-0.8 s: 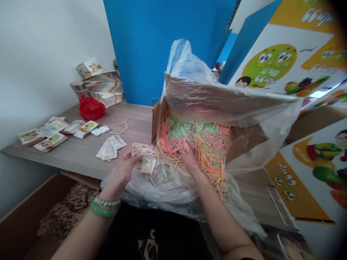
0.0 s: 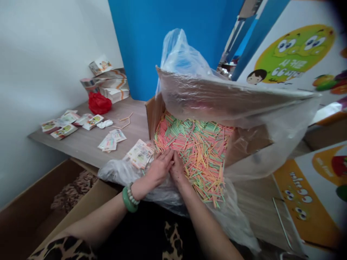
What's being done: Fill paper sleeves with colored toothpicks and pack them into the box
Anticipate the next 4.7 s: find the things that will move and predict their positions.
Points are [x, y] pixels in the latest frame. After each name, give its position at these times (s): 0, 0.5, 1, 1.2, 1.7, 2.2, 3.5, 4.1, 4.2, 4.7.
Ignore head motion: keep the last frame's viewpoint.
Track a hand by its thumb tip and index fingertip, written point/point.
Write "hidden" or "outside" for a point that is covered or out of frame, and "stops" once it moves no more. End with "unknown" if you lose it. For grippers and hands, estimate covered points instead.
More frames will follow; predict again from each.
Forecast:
stack of printed paper sleeves: [139, 154] [139, 154] [139, 154] [139, 154] [139, 154] [139, 154] [139, 154] [139, 154] [139, 154] [142, 162]
printed paper sleeve: hidden [144, 160] [140, 159] [147, 166] [142, 167] [148, 168] [155, 171] [151, 166] [151, 163] [104, 148]
small bunch of colored toothpicks: [169, 153] [167, 158] [169, 154] [155, 156] [158, 155] [154, 164] [160, 169] hidden hidden hidden
left hand: [171, 161]/[175, 151] [141, 155]/[138, 152] [140, 150]/[144, 153] [149, 157]/[151, 158] [146, 157]/[147, 156] [149, 165]/[146, 170] [158, 177]/[151, 181] [148, 165]/[151, 166] [148, 167]/[151, 167] [105, 139]/[105, 138]
right hand: [166, 158]/[167, 156] [166, 161]/[164, 160] [169, 156]/[169, 151] [154, 159]/[154, 154] [157, 156]/[156, 151] [154, 165]/[154, 168] [160, 160]/[156, 163] [154, 166]/[157, 171] [152, 165]/[156, 171] [151, 164]/[150, 164]

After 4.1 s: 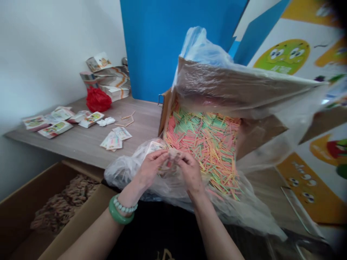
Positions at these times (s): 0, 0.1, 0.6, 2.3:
stack of printed paper sleeves: [155, 148] [155, 148] [156, 158] [158, 148]
printed paper sleeve: [170, 160] [170, 156] [115, 142] [114, 144]
left hand: [173, 156]/[173, 158] [173, 158]/[173, 159] [116, 132]/[116, 131] [106, 136]/[107, 133]
right hand: [175, 158]/[178, 164] [173, 158]/[177, 165] [167, 158]/[166, 159] [123, 146]/[126, 147]

